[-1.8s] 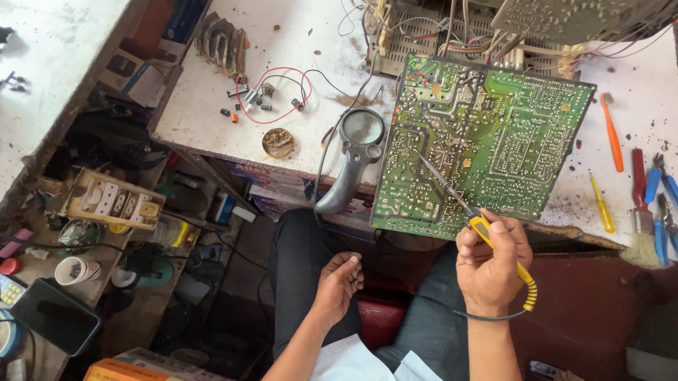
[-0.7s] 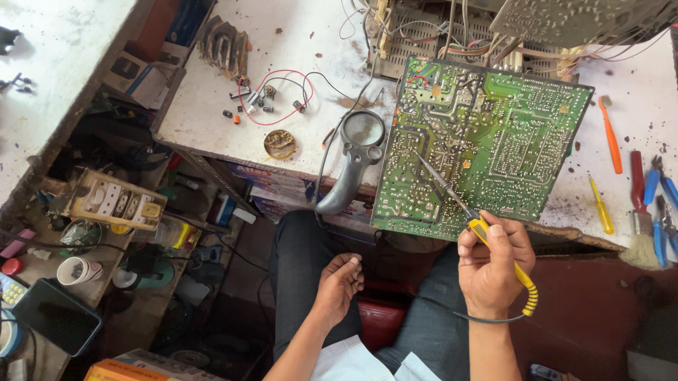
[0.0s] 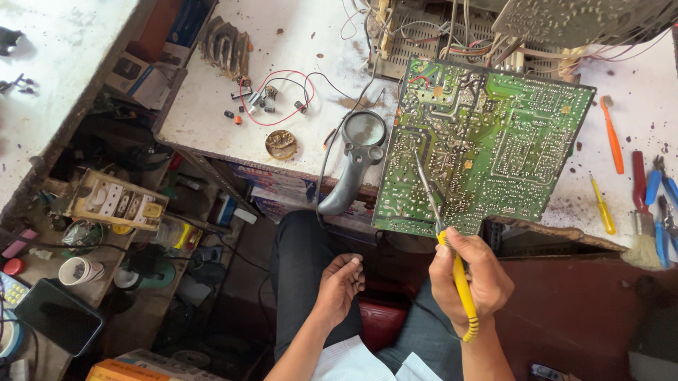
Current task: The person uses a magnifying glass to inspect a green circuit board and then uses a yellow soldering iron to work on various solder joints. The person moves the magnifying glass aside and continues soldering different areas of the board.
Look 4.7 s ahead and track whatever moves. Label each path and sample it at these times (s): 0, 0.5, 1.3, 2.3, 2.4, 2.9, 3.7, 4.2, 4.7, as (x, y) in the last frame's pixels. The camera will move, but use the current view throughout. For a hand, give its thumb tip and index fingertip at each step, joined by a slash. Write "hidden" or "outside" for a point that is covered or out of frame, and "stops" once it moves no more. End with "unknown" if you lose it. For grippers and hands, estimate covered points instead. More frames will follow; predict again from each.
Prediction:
yellow soldering iron: (444, 237) (475, 229) (477, 225) (474, 218) (473, 218) (470, 217) (468, 221) (467, 227) (472, 227)
right hand: (447, 244)/(454, 230) (492, 234)/(485, 221) (495, 229)/(487, 222) (485, 224)/(482, 224) (484, 223)/(482, 222) (482, 227)/(479, 227) (478, 228)/(478, 227) (477, 234)/(476, 223) (483, 233)/(481, 221)

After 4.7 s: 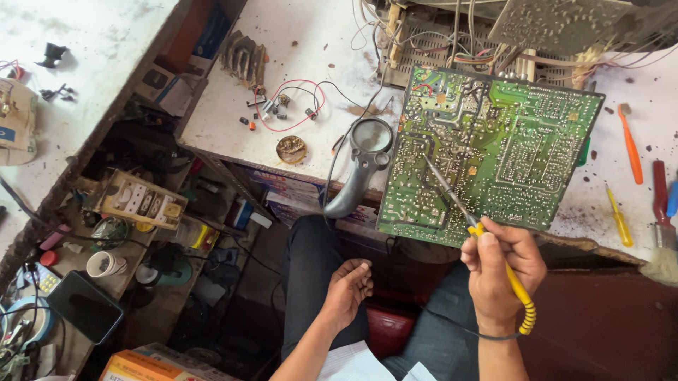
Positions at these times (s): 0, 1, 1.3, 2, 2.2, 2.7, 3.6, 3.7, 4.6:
yellow soldering iron: (477, 230) (495, 236) (494, 234) (492, 236) (492, 237) (483, 241) stops
right hand: (488, 235)/(486, 224) (510, 242)/(504, 232) (509, 239)/(503, 230) (507, 241)/(502, 231) (507, 241)/(501, 234) (496, 245)/(492, 237) stops

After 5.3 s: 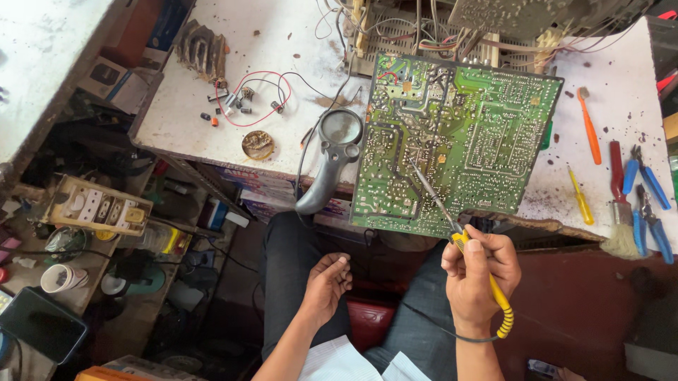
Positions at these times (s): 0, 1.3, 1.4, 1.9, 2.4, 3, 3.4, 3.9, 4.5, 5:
yellow soldering iron: (461, 238) (494, 257) (514, 253) (458, 258) (555, 234) (613, 209) (599, 227) (451, 213) (454, 208) (447, 212)
small yellow screwdriver: (579, 195) (579, 195) (579, 195) (579, 195) (579, 195) (579, 190) (566, 204) (413, 197) stops
right hand: (473, 242)/(469, 234) (502, 267)/(508, 252) (521, 266)/(525, 255) (459, 268)/(468, 253) (574, 252)/(563, 235) (587, 209)/(598, 207) (564, 218)/(577, 217) (426, 221)/(433, 215) (430, 215)/(435, 210) (414, 213)/(431, 210)

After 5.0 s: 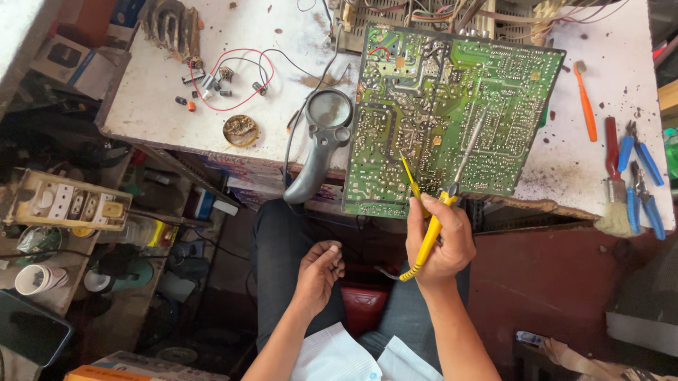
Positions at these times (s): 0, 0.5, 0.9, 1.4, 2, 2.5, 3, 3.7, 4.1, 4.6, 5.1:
yellow soldering iron: (447, 199) (447, 205) (432, 212) (437, 208) (348, 188) (288, 130) (290, 129) (309, 128) (371, 150) (477, 196) (461, 187)
small yellow screwdriver: (412, 182) (413, 182) (411, 185) (410, 183) (314, 188) (261, 138) (265, 139) (275, 141) (322, 159) (432, 184) (419, 175)
small round flux tin: (240, 130) (240, 130) (240, 130) (240, 130) (240, 130) (251, 139) (252, 141) (253, 144) (251, 141) (236, 132) (236, 132)
left hand: (335, 248)/(338, 246) (336, 248)/(339, 246) (336, 248)/(339, 246) (335, 249)/(337, 248) (240, 167)/(209, 154) (265, 149)/(229, 130) (265, 152)/(230, 133) (262, 153)/(229, 140) (261, 150)/(228, 138) (243, 142)/(199, 131) (299, 232)/(297, 228)
right hand: (412, 200)/(431, 197) (412, 201)/(426, 200) (407, 213)/(411, 210) (407, 207)/(414, 208) (335, 201)/(336, 194) (273, 149)/(274, 136) (277, 148)/(279, 137) (293, 142)/(295, 135) (350, 166)/(362, 159) (451, 203)/(464, 194) (434, 195)/(445, 188)

